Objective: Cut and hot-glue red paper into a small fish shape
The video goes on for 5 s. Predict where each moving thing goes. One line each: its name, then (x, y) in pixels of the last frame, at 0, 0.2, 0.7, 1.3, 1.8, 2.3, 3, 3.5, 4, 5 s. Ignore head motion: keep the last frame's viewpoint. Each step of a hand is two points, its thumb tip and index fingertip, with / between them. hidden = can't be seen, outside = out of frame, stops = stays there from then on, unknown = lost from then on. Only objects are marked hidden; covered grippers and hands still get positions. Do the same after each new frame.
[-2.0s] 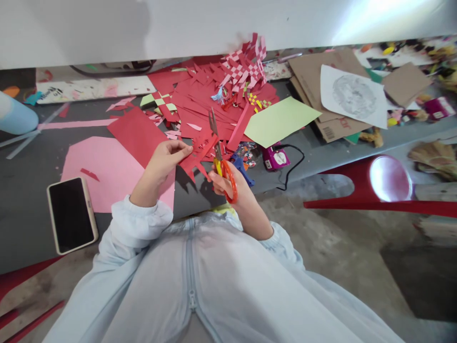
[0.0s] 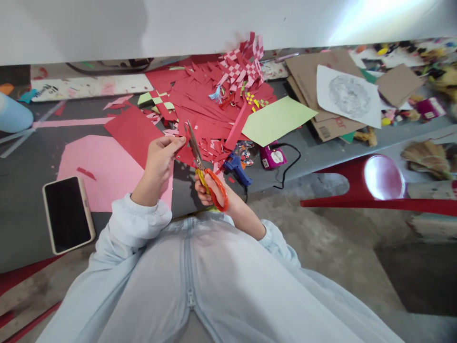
scissors with orange and yellow handles: (201, 170) (200, 170) (201, 170) (200, 170) (198, 170) (197, 170) (196, 170) (197, 170) (198, 170) (227, 148)
red paper fish cutout: (186, 152) (186, 153) (186, 153) (186, 153) (185, 153) (185, 153) (185, 153) (185, 153) (187, 153) (195, 172)
left hand: (187, 137)/(183, 145) (189, 138)/(183, 145) (189, 137)/(184, 144) (191, 136)/(183, 146) (192, 136)/(184, 146) (191, 136)/(183, 148) (191, 136)/(183, 147) (193, 137)/(184, 148) (193, 136)/(184, 147) (204, 161)/(195, 159)
right hand: (202, 174)/(196, 179) (201, 174)/(196, 179) (203, 175)/(197, 179) (199, 175)/(197, 180) (196, 176)/(198, 182) (196, 178)/(196, 183) (196, 176)/(198, 184) (194, 176)/(199, 189) (199, 175)/(197, 185) (209, 164)/(223, 169)

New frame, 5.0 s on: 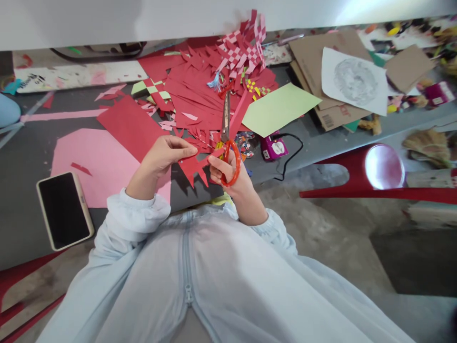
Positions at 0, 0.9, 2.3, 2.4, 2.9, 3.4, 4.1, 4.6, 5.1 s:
scissors with orange and yellow handles: (226, 139) (230, 139) (202, 165) (200, 163) stops
red paper fish cutout: (193, 166) (194, 160) (176, 135) (177, 138) (183, 141) (185, 144) stops
left hand: (201, 154)/(193, 151) (195, 130)/(195, 146) (184, 128)/(178, 130) (187, 130)/(180, 131) (192, 136)/(184, 137) (194, 138)/(186, 140) stops
right hand: (207, 156)/(221, 161) (207, 155)/(221, 159) (205, 180)/(196, 178) (205, 180)/(195, 177) (207, 176)/(196, 175) (203, 174)/(195, 174) stops

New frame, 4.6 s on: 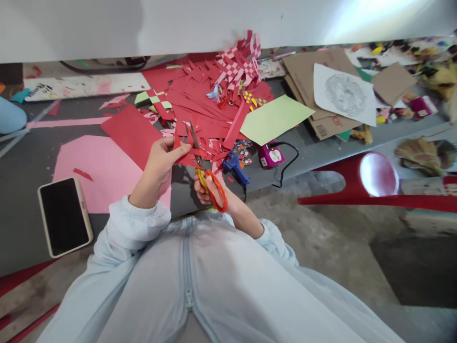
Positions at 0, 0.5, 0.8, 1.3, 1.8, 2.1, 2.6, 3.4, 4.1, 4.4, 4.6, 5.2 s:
scissors with orange and yellow handles: (201, 168) (200, 168) (200, 168) (200, 169) (200, 169) (210, 164) (221, 148) (224, 147) (230, 150) (228, 150) (227, 152) (211, 170)
red paper fish cutout: (186, 152) (186, 153) (187, 154) (186, 156) (186, 156) (185, 155) (185, 172) (189, 156) (189, 159) (189, 159) (189, 168) (182, 171)
left hand: (194, 147)/(190, 147) (195, 147)/(189, 149) (195, 148)/(191, 148) (195, 148)/(187, 152) (195, 148)/(185, 154) (196, 147)/(186, 149) (194, 177)/(193, 161) (189, 158)/(181, 149) (186, 161)/(182, 151) (187, 161)/(183, 151) (187, 167)/(187, 158) (171, 139)/(173, 143)
right hand: (204, 176)/(195, 180) (204, 177)/(195, 181) (202, 178)/(194, 181) (203, 178)/(197, 183) (201, 177)/(199, 186) (209, 167)/(204, 178) (203, 164)/(215, 160) (205, 163)/(220, 157) (209, 166)/(224, 160) (209, 168)/(223, 161) (208, 170)/(223, 163) (204, 185)/(213, 173)

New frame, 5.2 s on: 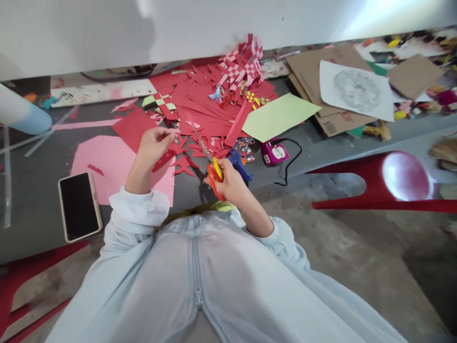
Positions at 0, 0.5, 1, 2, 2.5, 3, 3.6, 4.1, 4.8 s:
scissors with orange and yellow handles: (212, 166) (198, 174) (183, 165) (20, 167) (33, 165) (48, 164) stops
left hand: (173, 137)/(176, 140) (167, 133)/(165, 140) (163, 170)/(164, 180) (35, 173)/(31, 174) unknown
right hand: (204, 180)/(214, 169) (206, 186)/(206, 175) (194, 180)/(195, 169) (135, 182)/(142, 187) (136, 188)/(136, 188) (168, 188)/(174, 189) (205, 153)/(195, 152) (211, 150)/(201, 152) (205, 155)/(195, 156)

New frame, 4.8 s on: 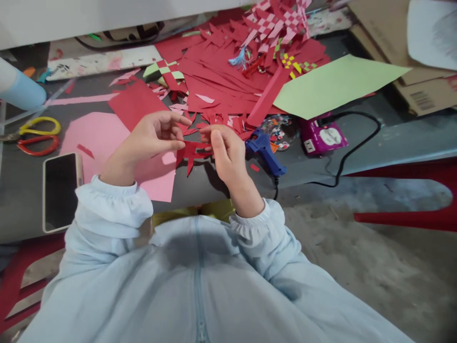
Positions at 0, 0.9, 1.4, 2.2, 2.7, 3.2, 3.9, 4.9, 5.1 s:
red paper fish cutout: (189, 152) (193, 152) (194, 153) (192, 154) (192, 151) (192, 165) (197, 167) stops
blue hot glue gun: (263, 151) (263, 151) (263, 151) (263, 151) (263, 151) (263, 151) (261, 144) (314, 165) (304, 171)
left hand: (186, 146)/(191, 127) (196, 147)/(185, 145) (197, 150)/(187, 144) (198, 150)/(189, 145) (193, 144)/(191, 136) (196, 158)/(198, 150) (195, 150)/(196, 152) (192, 163)/(203, 162) (192, 163)/(203, 164)
right hand: (213, 131)/(200, 136) (192, 147)/(197, 147) (190, 151)/(194, 147) (190, 155)/(195, 149) (202, 143)/(198, 135) (213, 139)/(214, 155) (258, 154)/(274, 141) (304, 175)/(281, 176) (292, 180)/(284, 195)

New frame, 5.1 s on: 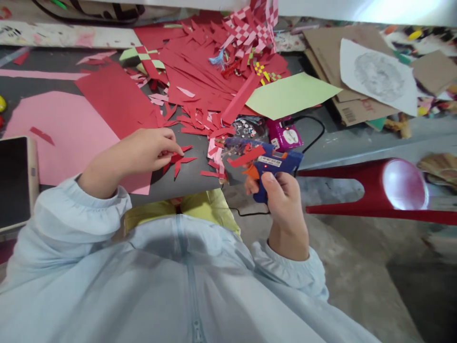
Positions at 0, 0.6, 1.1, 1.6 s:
blue hot glue gun: (271, 163) (239, 162) (218, 163) (219, 163)
left hand: (172, 156)/(183, 159) (164, 155)/(172, 160) (164, 155)/(173, 164) (164, 153)/(173, 165)
right hand: (261, 171)/(255, 186) (234, 170)/(238, 191) (214, 173)/(220, 192) (215, 174)/(220, 193)

